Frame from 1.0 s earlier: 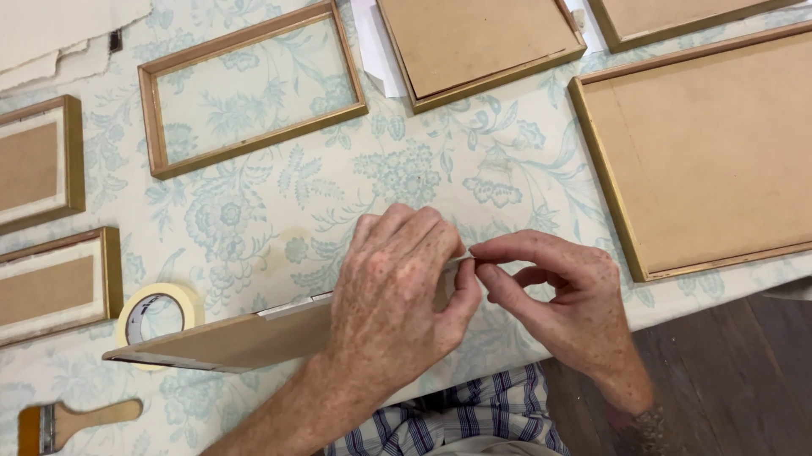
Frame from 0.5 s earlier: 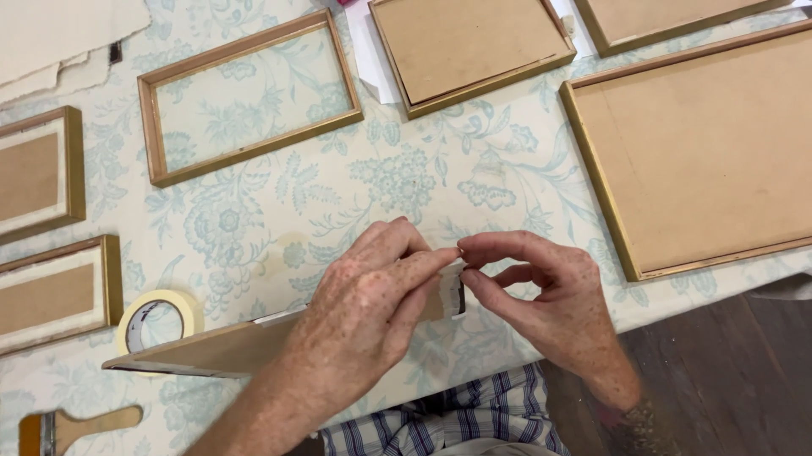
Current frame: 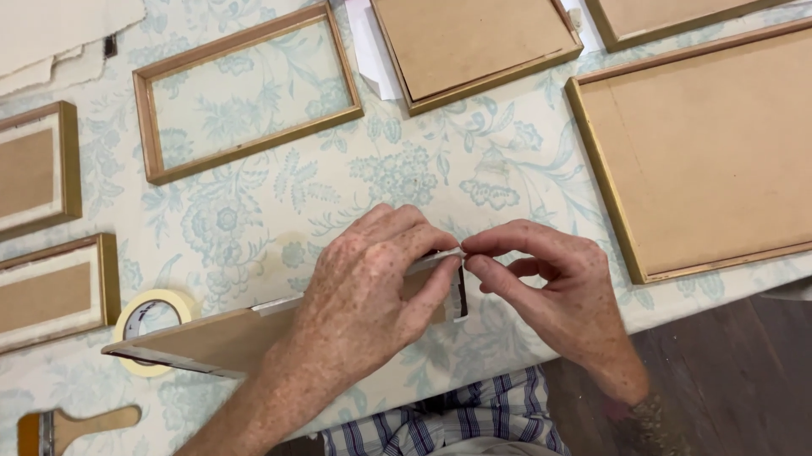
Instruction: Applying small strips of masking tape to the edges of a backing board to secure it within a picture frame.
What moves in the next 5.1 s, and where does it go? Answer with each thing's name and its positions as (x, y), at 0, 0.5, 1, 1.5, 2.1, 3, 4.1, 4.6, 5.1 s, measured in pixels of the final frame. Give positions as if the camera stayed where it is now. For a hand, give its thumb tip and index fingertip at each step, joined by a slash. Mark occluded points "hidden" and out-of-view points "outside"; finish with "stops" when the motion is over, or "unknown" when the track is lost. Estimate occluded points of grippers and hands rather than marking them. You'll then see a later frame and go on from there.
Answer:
brown backing board with taped edges: (282, 329) (286, 351) (281, 357) (279, 358) (279, 356) (283, 350) (271, 370) (268, 377) (281, 356)
small scrap of masking tape: hidden hidden hidden hidden hidden hidden (477, 286) (478, 293) (554, 291)
left hand: (459, 259)/(455, 250) (468, 275)/(454, 272) (468, 283)/(454, 280) (468, 286)/(456, 286) (469, 284)/(456, 285) (465, 281)/(458, 274) (468, 293)/(452, 299) (468, 303)/(453, 303) (459, 289)/(459, 275)
right hand: (470, 265)/(462, 248) (479, 278)/(476, 275) (479, 281)/(481, 287) (479, 284)/(482, 291) (474, 273)/(483, 292) (484, 285)/(481, 280) (479, 289)/(483, 301) (481, 288)/(488, 314) (570, 271)/(559, 303)

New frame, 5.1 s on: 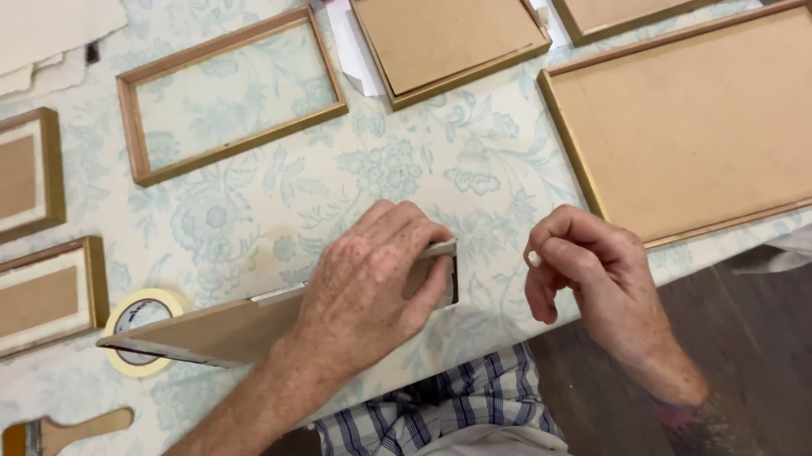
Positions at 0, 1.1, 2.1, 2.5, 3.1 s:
brown backing board with taped edges: (279, 319) (326, 260) (322, 270) (322, 272) (314, 274)
small scrap of masking tape: (533, 257) (514, 263) (497, 290) (489, 302) (488, 349)
left hand: (445, 259)/(444, 245) (416, 202)/(410, 177) (430, 239)/(405, 188) (430, 243)/(405, 188) (480, 347)/(477, 349)
right hand: (546, 237)/(537, 268) (492, 274)/(514, 271) (497, 281)/(510, 302) (491, 307)/(486, 312) (504, 349)/(494, 347)

